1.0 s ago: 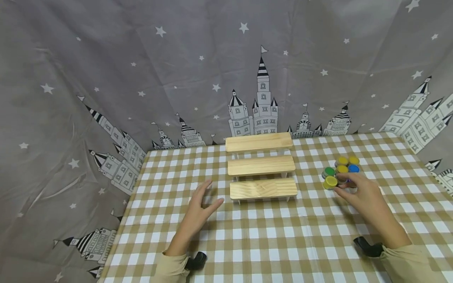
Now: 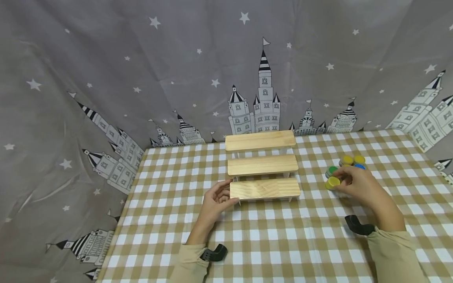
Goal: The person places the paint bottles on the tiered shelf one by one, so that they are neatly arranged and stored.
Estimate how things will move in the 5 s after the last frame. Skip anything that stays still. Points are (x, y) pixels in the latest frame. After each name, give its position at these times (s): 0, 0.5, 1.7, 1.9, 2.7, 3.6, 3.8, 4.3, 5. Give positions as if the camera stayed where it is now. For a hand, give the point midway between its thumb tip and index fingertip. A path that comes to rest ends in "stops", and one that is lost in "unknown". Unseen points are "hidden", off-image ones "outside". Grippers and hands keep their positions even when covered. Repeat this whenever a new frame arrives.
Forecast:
yellow paint bottle: (333, 183) (330, 184) (325, 169) (323, 167) (300, 151) (248, 139) (242, 139) (238, 138) (236, 138)
right hand: (323, 181) (320, 184) (315, 167) (314, 166) (289, 151) (238, 138) (232, 138) (227, 138) (227, 138)

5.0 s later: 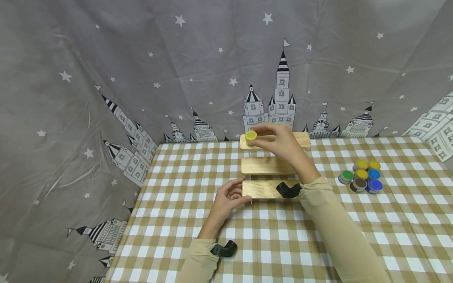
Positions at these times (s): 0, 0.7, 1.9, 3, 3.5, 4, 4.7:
right hand: (243, 136) (280, 136) (331, 169) (331, 175) (331, 176) (329, 173) (329, 170)

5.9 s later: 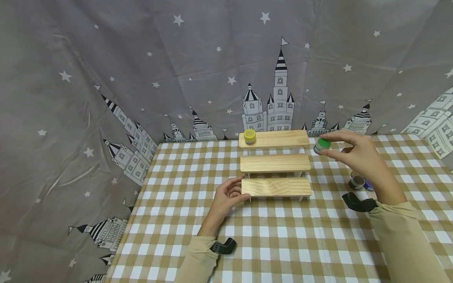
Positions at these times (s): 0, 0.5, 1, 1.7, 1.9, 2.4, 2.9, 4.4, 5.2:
green paint bottle: (322, 145) (302, 141) (280, 137) (274, 136) stops
right hand: (312, 145) (290, 141) (271, 136) (264, 134) (263, 134) (262, 134) (269, 135) (327, 166) (343, 174)

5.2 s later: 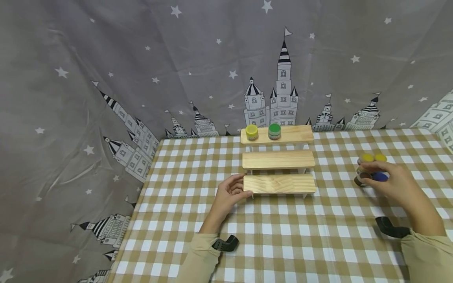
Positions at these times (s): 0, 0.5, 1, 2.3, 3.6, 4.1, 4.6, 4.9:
brown paint bottle: (362, 179) (362, 180) (361, 181) (358, 176) (353, 164) (340, 149) (325, 137) (313, 132)
right hand: (349, 171) (351, 174) (350, 177) (347, 174) (343, 162) (332, 148) (315, 136) (303, 130)

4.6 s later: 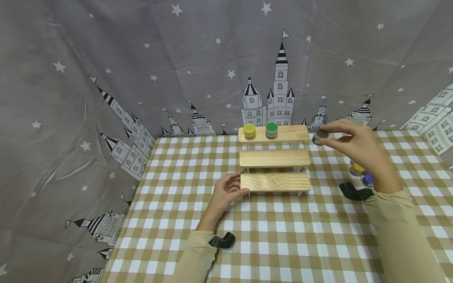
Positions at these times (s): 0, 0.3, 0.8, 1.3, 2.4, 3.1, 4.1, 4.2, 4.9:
brown paint bottle: (320, 137) (308, 131) (297, 130) stops
right hand: (310, 136) (300, 130) (287, 128) (286, 127) (301, 133) (327, 151) (363, 171) (363, 173) (359, 177)

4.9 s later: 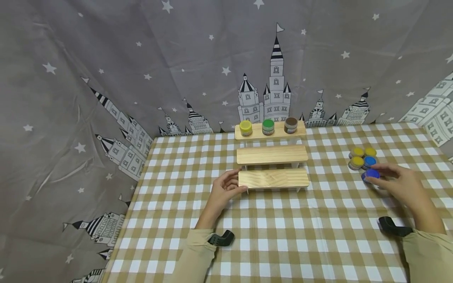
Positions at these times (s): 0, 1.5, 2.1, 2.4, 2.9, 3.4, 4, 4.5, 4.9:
dark blue paint bottle: (371, 176) (365, 172) (346, 169) (334, 165) (312, 157) (286, 156) (260, 155) (251, 153) (247, 154)
right hand: (358, 172) (354, 169) (336, 166) (323, 163) (300, 157) (276, 154) (250, 153) (241, 151) (237, 152)

